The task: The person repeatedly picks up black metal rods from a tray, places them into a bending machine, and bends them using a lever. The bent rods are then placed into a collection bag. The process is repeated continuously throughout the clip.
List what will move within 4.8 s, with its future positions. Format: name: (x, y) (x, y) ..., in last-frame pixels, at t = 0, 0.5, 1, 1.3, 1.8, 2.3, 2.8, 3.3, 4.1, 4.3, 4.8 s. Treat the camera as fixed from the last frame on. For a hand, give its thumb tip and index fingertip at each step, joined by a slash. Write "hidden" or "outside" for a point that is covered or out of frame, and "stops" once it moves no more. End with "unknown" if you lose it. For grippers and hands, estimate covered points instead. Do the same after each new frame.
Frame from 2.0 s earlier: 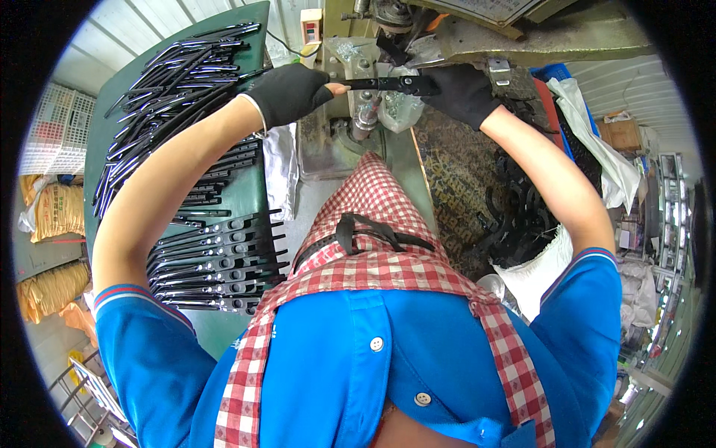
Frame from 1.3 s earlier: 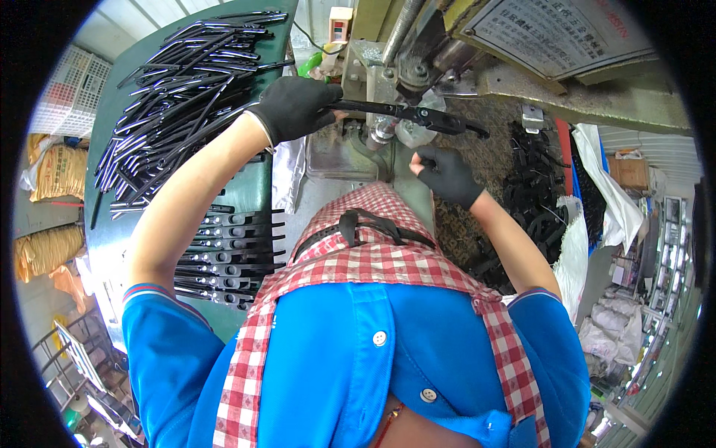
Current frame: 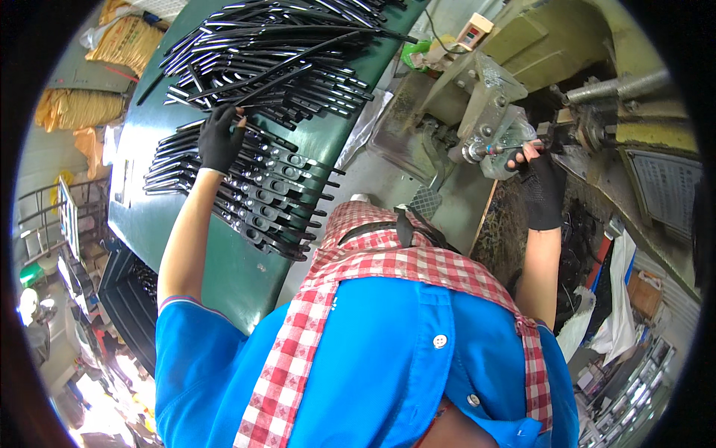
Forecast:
bent black metal rod: hidden (239, 91) (289, 80) (334, 99) (376, 119) (358, 129) (366, 118) (392, 89) (417, 58) (410, 48) (373, 44)
black wiper arm head: hidden hidden (539, 262) (569, 248) (549, 212) (519, 206) (503, 210) (532, 177) (539, 161) (537, 163) (527, 169)
left hand: (241, 122)/(237, 112) (231, 103)/(239, 84) (313, 89)/(316, 72) (378, 119)/(369, 100) (421, 147)/(406, 130) (402, 154)/(380, 139) (406, 150)/(388, 127) (437, 123)/(416, 101) (455, 98)/(442, 75) (444, 82)/(435, 61) (401, 62)/(377, 49)
right hand: (526, 146)/(525, 144) (518, 192)/(521, 190) (532, 254)/(536, 260) (572, 247)/(567, 252) (595, 235)/(588, 228) (544, 203)/(564, 197) (492, 228)/(503, 223) (518, 187)/(530, 177) (531, 184)/(537, 172) (532, 185)/(540, 174) (520, 187)/(526, 178)

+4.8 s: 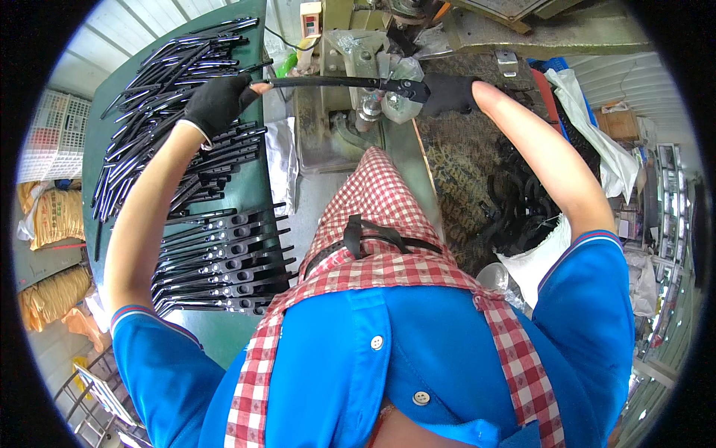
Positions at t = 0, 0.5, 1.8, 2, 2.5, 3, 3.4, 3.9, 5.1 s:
bent black metal rod: (237, 90) (269, 92) (173, 244) (173, 241) (173, 241) (173, 241) hidden hidden hidden
black wiper arm head: (425, 93) (424, 94) (245, 234) (244, 234) (244, 234) (244, 234) hidden hidden hidden
bent black metal rod: hidden hidden (170, 171) (170, 171) (183, 147) (187, 142) (186, 141) (185, 135) (311, 117)
left hand: (263, 88)/(241, 92) (304, 95)/(303, 84) (196, 248)/(194, 241) (195, 229)/(190, 222) (193, 151)/(186, 137) (193, 146)/(185, 134) (189, 146)/(182, 134) (184, 146)/(179, 135) (351, 130)/(319, 135)
right hand: (432, 112)/(433, 101) (427, 125)/(428, 110) (394, 101)/(399, 96) (395, 101)/(400, 93) (396, 100)/(394, 94) (401, 90)/(402, 90) (393, 75)/(389, 74) (401, 95)/(402, 96) (530, 102)/(528, 102)

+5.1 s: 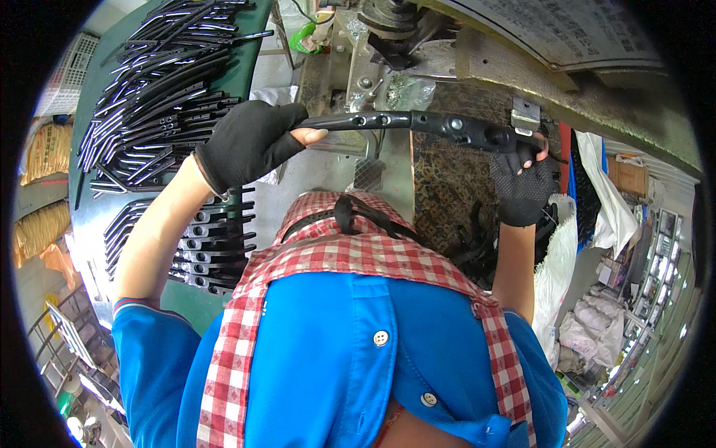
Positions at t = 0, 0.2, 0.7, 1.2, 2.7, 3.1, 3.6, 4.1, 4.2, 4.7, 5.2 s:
bent black metal rod: (266, 127) (262, 134) (255, 119) (260, 119) (271, 64) (271, 67) (204, 131) (153, 204) (154, 205) stops
black wiper arm head: (483, 136) (463, 142) (440, 136) (430, 134) (430, 108) (424, 106) (327, 129) (212, 205) (210, 206) (216, 210) (216, 210)
left hand: (320, 140)/(289, 134) (308, 143)/(282, 136) (304, 130)/(279, 119) (308, 132)/(284, 123) (321, 85)/(317, 63) (319, 88)/(314, 62) (237, 139)/(251, 119) (173, 202)/(172, 194) (174, 204)/(172, 195) (154, 199)/(150, 181) (157, 132)/(160, 117)
right hand: (544, 146)/(541, 145) (518, 143)/(506, 136) (418, 158)/(432, 139) (412, 153)/(425, 131) (393, 155)/(399, 140) (397, 120)/(399, 115) (390, 94)/(394, 90) (394, 96)/(403, 93) (393, 95)/(404, 93) (409, 76)/(409, 75) (393, 88)/(391, 78)

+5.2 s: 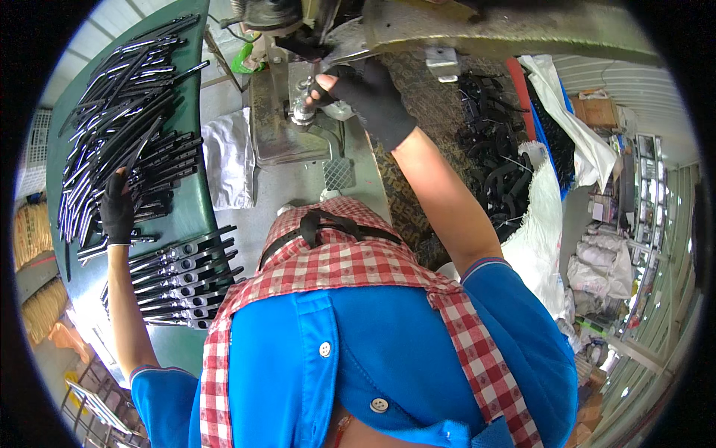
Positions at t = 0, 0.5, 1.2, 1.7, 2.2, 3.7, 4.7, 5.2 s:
bent black metal rod: (123, 174) (147, 182) (189, 179) (184, 161) (194, 116) (178, 94) (208, 103) (214, 97)
black wiper arm head: hidden (483, 119) (384, 126) (368, 115) (368, 80) (365, 78) (369, 88) (390, 62)
left hand: (123, 187)/(122, 172) (156, 184)/(153, 161) (226, 174)/(205, 173) (228, 156)/(205, 148) (233, 110)/(217, 108) (214, 92)/(204, 79) (250, 104)/(245, 92) (263, 99)/(271, 76)
right hand: (326, 83)/(323, 74) (473, 125)/(471, 104) (364, 146)/(360, 117) (347, 140)/(353, 113) (345, 101)/(356, 79) (360, 91)/(363, 80) (342, 144)/(341, 127) (350, 95)/(355, 96)

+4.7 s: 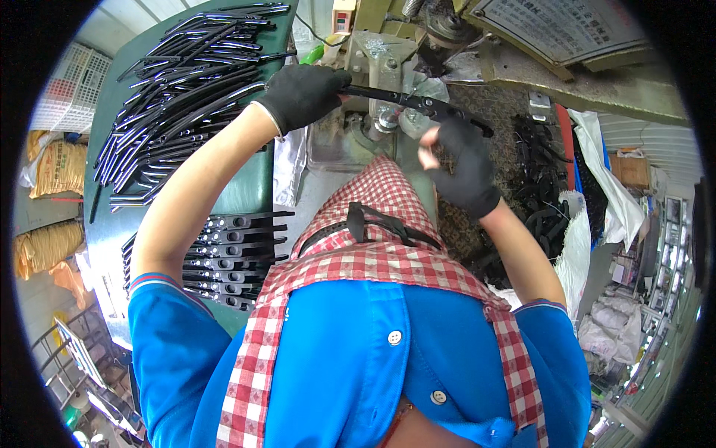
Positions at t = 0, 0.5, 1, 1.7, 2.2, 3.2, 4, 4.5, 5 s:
bent black metal rod: (302, 86) (315, 81) (173, 213) (172, 210) hidden hidden hidden hidden hidden
black wiper arm head: (451, 113) (474, 94) (249, 199) (241, 212) (244, 212) (244, 212) hidden hidden hidden
bent black metal rod: hidden hidden hidden hidden (169, 187) (258, 131) (293, 141) (304, 148) (305, 88)
black wiper arm head: hidden hidden hidden hidden hidden (475, 154) (451, 161) (445, 155) (452, 102)
left hand: (343, 99)/(339, 87) (362, 96)/(373, 79) (191, 212)/(194, 206) (187, 210)/(179, 199) (172, 195)/(167, 178) (285, 138)/(285, 120) (343, 157)/(322, 143) (355, 154)/(331, 145) (351, 95)/(330, 87)
right hand: (423, 156)/(427, 140) (423, 117)/(426, 118) (408, 115)/(415, 112) (416, 109)/(422, 108) (405, 87)/(406, 87) (468, 152)/(468, 137) (433, 172)/(433, 151) (431, 166)/(422, 144) (426, 114)/(437, 106)

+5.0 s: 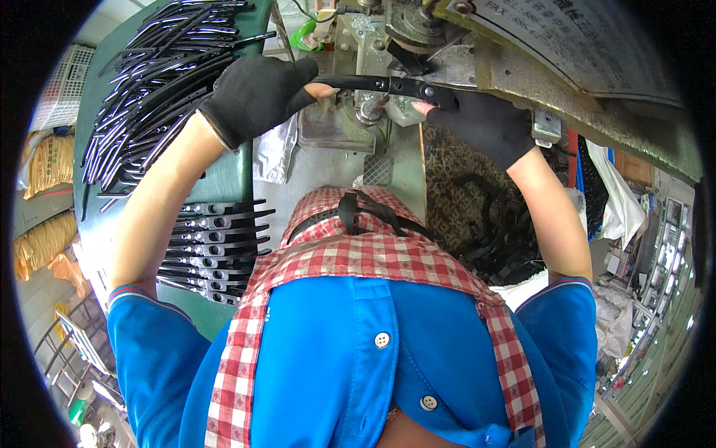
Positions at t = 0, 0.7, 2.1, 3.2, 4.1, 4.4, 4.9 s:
bent black metal rod: (274, 84) (283, 69) (162, 207) hidden hidden hidden hidden
black wiper arm head: (444, 97) (431, 102) (262, 189) hidden hidden hidden hidden
bent black metal rod: hidden hidden hidden hidden (202, 136) (251, 133) (260, 127)
black wiper arm head: hidden hidden hidden hidden (489, 164) (442, 152) (435, 140)
left hand: (324, 90)/(303, 80) (337, 86)/(322, 68) (185, 202)/(191, 191) (156, 185)/(145, 169) (219, 142)/(229, 121) (303, 145)/(277, 134) (314, 139)/(285, 128)
right hand: (413, 110)/(427, 98) (410, 109)/(426, 85) (409, 90)/(413, 88) (423, 93)/(425, 87) (479, 174)/(483, 171) (425, 171)/(433, 149) (414, 161)/(429, 140)

